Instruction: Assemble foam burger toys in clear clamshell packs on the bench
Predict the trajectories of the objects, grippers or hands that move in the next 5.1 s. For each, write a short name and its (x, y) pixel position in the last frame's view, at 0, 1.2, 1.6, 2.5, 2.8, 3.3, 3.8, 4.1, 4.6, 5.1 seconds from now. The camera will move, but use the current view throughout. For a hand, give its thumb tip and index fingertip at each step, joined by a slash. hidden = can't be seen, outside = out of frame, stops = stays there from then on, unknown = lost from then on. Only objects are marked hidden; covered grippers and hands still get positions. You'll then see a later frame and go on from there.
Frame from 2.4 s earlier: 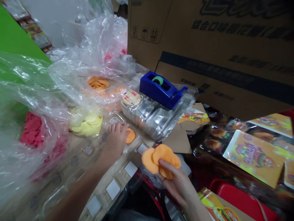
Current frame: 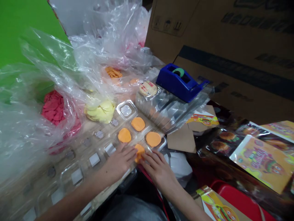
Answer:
second stack of orange foam slices: hidden hidden (126, 62) (115, 116) (130, 126) (130, 136) (144, 148) (125, 159) (133, 161) (153, 164)
orange foam slice: hidden hidden hidden (116, 132) (114, 77) hidden hidden hidden hidden hidden
orange foam slice: hidden hidden hidden hidden hidden hidden (110, 152) (106, 147) stops
orange foam slice: hidden hidden hidden hidden hidden hidden hidden hidden (110, 160) (122, 170)
left hand: (132, 160)/(138, 157) (119, 66)/(122, 64) (120, 77)/(120, 76) (102, 127)/(101, 125) (100, 70)/(100, 68) (119, 155)/(124, 141) (107, 147)/(109, 146) (105, 147)/(109, 141) (104, 160)/(105, 149) (120, 180)/(126, 173)

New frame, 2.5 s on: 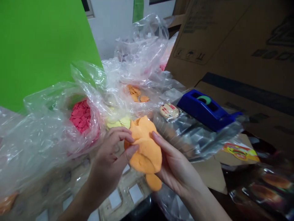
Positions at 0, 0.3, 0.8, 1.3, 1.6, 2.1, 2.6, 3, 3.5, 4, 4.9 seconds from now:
second stack of orange foam slices: (144, 140) (154, 149) (156, 162) (165, 175) (145, 183) (154, 190) (176, 199) (169, 195) (147, 204) (126, 215) (140, 201)
orange foam slice: (145, 156) (145, 103) hidden hidden hidden hidden hidden hidden hidden hidden hidden
orange foam slice: hidden hidden hidden (125, 169) (121, 163) stops
orange foam slice: hidden hidden hidden hidden hidden (131, 175) (137, 191) (131, 186) hidden hidden (141, 183)
left hand: (133, 148)/(132, 147) (135, 96)/(135, 94) (145, 181)/(151, 166) (122, 164)/(125, 162) (124, 165)/(128, 159) (124, 180)/(124, 167) (134, 207)/(141, 200) (133, 212)/(134, 203) (130, 195)/(130, 176) (119, 211)/(118, 192) (107, 199)/(114, 188)
right hand: (151, 131)/(141, 130) (160, 142)/(155, 136) (155, 161)/(151, 143) (163, 175)/(165, 158) (155, 176)/(145, 165) (151, 184)/(148, 178) (171, 193)/(171, 182) (166, 192)/(165, 181) (157, 192)/(142, 188) (129, 200)/(121, 198) (141, 194)/(146, 194)

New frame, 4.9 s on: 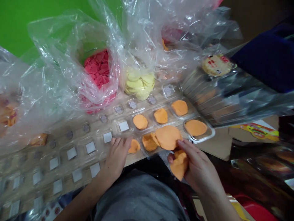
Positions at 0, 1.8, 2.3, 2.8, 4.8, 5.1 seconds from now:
third stack of orange foam slices: hidden hidden hidden hidden (169, 28) (177, 10)
orange foam slice: hidden hidden (127, 114) (123, 125) hidden hidden

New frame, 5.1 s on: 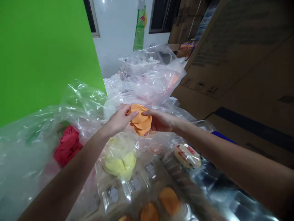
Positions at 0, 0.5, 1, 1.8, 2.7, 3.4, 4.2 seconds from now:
third stack of orange foam slices: (140, 119) outside outside outside outside outside outside
left hand: (138, 111)/(140, 107) outside outside unknown
right hand: (140, 114)/(133, 119) outside outside unknown

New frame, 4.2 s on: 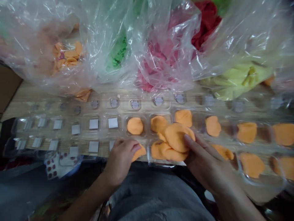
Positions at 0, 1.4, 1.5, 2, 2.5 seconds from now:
third stack of orange foam slices: (176, 141) (134, 146) (136, 146) (137, 144) (118, 144)
orange foam slice: (138, 152) hidden hidden (126, 148) hidden
left hand: (136, 144)/(138, 147) (109, 126)/(114, 123) (113, 128)/(115, 125) (109, 147)/(114, 140) (113, 141)/(114, 138)
right hand: (183, 133)/(175, 123) (137, 139)/(139, 136) (138, 140)/(141, 136) (138, 139)/(136, 129) (115, 144)/(114, 132)

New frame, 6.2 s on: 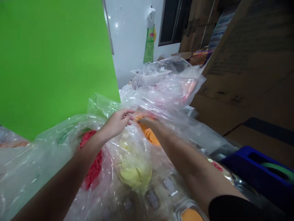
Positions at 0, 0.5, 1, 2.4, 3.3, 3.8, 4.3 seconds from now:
fourth stack of orange foam slices: hidden hidden (158, 133) outside outside hidden outside
left hand: (130, 115)/(135, 112) (137, 139)/(142, 135) (157, 132)/(154, 127) outside outside unknown

